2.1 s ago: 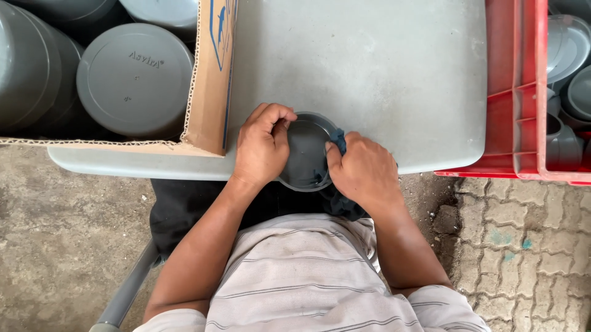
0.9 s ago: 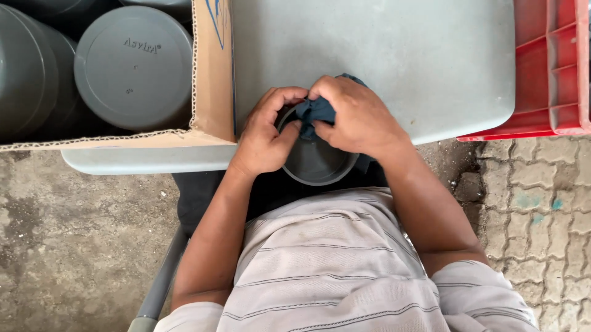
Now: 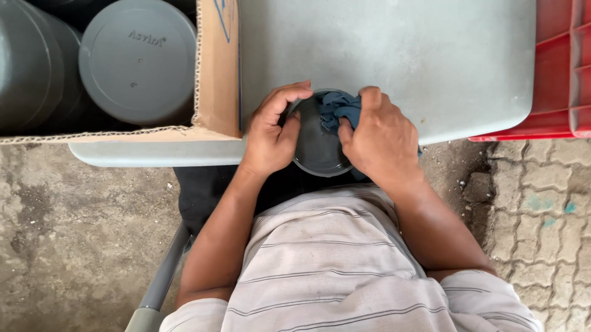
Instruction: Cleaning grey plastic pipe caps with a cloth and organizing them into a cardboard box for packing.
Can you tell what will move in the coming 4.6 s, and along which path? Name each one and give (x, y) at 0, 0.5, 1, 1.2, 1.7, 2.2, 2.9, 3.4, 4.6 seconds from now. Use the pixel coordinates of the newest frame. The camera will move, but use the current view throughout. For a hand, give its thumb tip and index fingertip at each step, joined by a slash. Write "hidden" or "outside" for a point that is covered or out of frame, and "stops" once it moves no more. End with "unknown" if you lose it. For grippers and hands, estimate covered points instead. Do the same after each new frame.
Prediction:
grey plastic pipe cap: (323, 134) (326, 144) (330, 147) (329, 142) (327, 141) (323, 149) stops
dark blue cloth: (344, 111) (356, 108) (351, 110) (347, 107) (344, 102) (347, 106) stops
left hand: (295, 111)/(309, 93) (300, 118)/(316, 94) (306, 120)/(306, 98) (300, 116)/(309, 91) (297, 116)/(306, 93) (299, 122)/(311, 98) (296, 116)/(303, 93) (299, 120)/(307, 95) (301, 121)/(309, 95)
right hand: (345, 123)/(365, 98) (310, 125)/(333, 68) (329, 125)/(340, 81) (325, 121)/(336, 77) (311, 119)/(326, 75) (311, 126)/(320, 84) (323, 122)/(331, 79) (318, 127)/(320, 85) (326, 125)/(333, 88)

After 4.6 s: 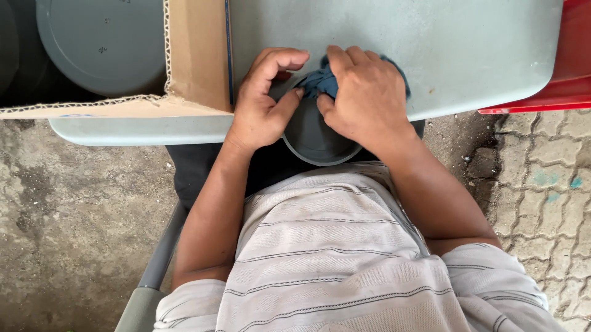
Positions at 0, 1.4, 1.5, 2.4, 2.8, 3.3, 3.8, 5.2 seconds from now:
grey plastic pipe cap: (321, 121) (322, 97) (321, 96) (330, 92) (321, 117) (330, 105) (323, 94) (330, 103)
dark blue cloth: (346, 78) (361, 100) (362, 96) (368, 97) (363, 90) (371, 105) (341, 97) (377, 116)
left hand: (296, 91)/(304, 60) (288, 74)/(294, 54) (286, 74)/(296, 53) (292, 85)/(283, 56) (292, 84)/(291, 38) (294, 77)/(301, 70) (285, 70)/(292, 48) (299, 74)/(315, 49)
right hand: (324, 97)/(333, 53) (299, 184)/(294, 120) (293, 188)/(289, 116) (278, 159)/(324, 77) (295, 198)/(302, 141) (281, 169)/(319, 83) (284, 186)/(292, 105) (282, 189)/(296, 108)

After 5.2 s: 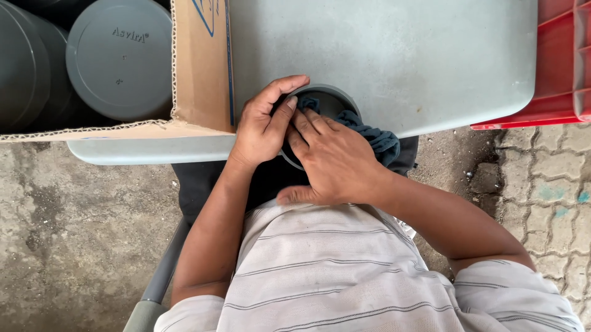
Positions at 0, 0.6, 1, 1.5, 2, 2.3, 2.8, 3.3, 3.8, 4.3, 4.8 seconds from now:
dark blue cloth: (365, 136) (366, 138) (364, 127) (365, 138) (369, 147) (372, 139) (375, 129) (374, 123) (371, 127) (371, 120) (371, 137)
left hand: (292, 99)/(305, 78) (288, 99)/(302, 96) (296, 104)/(296, 82) (292, 100)/(306, 90) (305, 112)/(304, 90) (298, 106)/(304, 83) (295, 109)/(299, 94) (292, 103)/(307, 80) (287, 103)/(293, 83) (288, 103)/(299, 77) (291, 101)/(302, 99)
right hand: (277, 204)/(291, 129) (270, 178)/(317, 104) (287, 202)/(293, 133) (266, 176)/(304, 106) (269, 175)/(318, 110) (279, 204)/(294, 128) (275, 181)/(311, 105) (275, 187)/(300, 109) (279, 185)/(313, 115) (277, 194)/(287, 123) (273, 177)/(320, 122)

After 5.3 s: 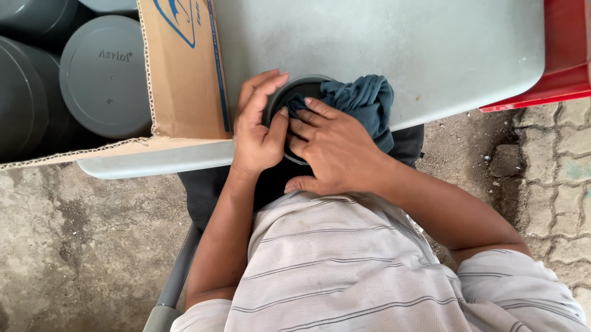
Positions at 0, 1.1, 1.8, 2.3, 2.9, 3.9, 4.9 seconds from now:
dark blue cloth: (361, 106) (356, 106) (365, 124) (363, 110) (365, 115) (365, 101) (358, 101)
left hand: (282, 105)/(285, 76) (293, 114)/(293, 77) (291, 111)/(296, 80) (275, 100)/(280, 71) (272, 99)/(284, 97) (281, 101)/(289, 75) (272, 100)/(285, 80)
right hand: (281, 192)/(287, 138) (289, 181)/(292, 129) (273, 174)/(300, 119) (285, 213)/(288, 139) (274, 182)/(305, 114) (272, 185)/(290, 106) (266, 177)/(286, 104)

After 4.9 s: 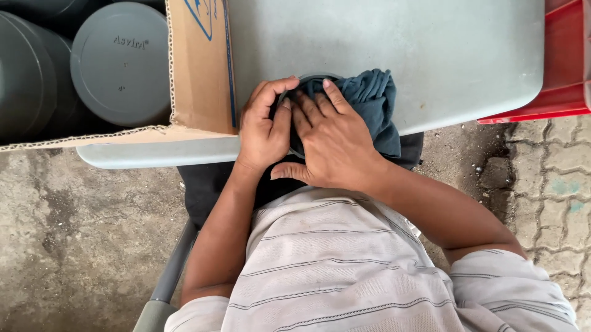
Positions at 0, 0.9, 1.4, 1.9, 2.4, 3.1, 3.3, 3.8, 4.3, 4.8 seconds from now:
grey plastic pipe cap: (319, 117) (321, 115) (320, 108) (302, 74) (316, 55) (305, 85) (308, 89) (316, 104) (351, 82) outside
dark blue cloth: (367, 105) (369, 102) (367, 112) (383, 91) (387, 106) stops
left hand: (282, 100)/(297, 80) (286, 102)/(301, 74) (278, 97)/(295, 85) (274, 99)/(289, 92) (300, 102)/(293, 68) (332, 137)/(282, 83) (324, 140)/(291, 92) (334, 154)/(297, 87) (367, 181)/(274, 39) unknown
right hand: (271, 176)/(294, 104) (275, 178)/(297, 102) (299, 166)/(306, 121) (354, 89)/(360, 75) (358, 74)/(349, 4) (335, 126)/(351, 98) (335, 127)/(348, 94) (330, 146)/(334, 100) (387, 165)/(387, 67) unknown

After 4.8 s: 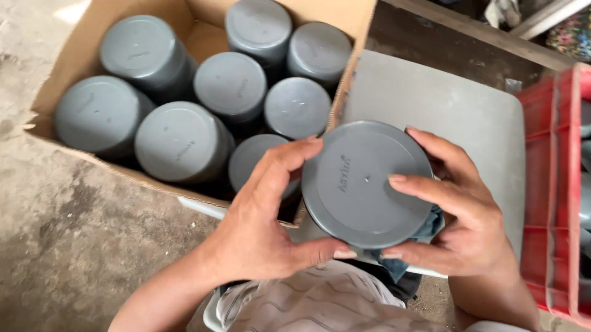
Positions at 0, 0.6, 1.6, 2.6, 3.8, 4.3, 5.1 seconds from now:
grey plastic pipe cap: (367, 184) (265, 158) (254, 163) (264, 164) (264, 164) (264, 164) hidden
dark blue cloth: (406, 244) (406, 244) (406, 244) (406, 244) (389, 204) (442, 200) hidden
left hand: (344, 254)/(318, 146) (245, 203)/(217, 128) (243, 200)/(230, 156) (273, 181)/(268, 143) (377, 206)/(391, 182) (432, 213)/(459, 186) outside
right hand: (389, 251)/(401, 177) (290, 200)/(271, 127) (269, 183)/(255, 132) (284, 160)/(278, 123) (388, 207)/(398, 193) (449, 217)/(467, 197) outside

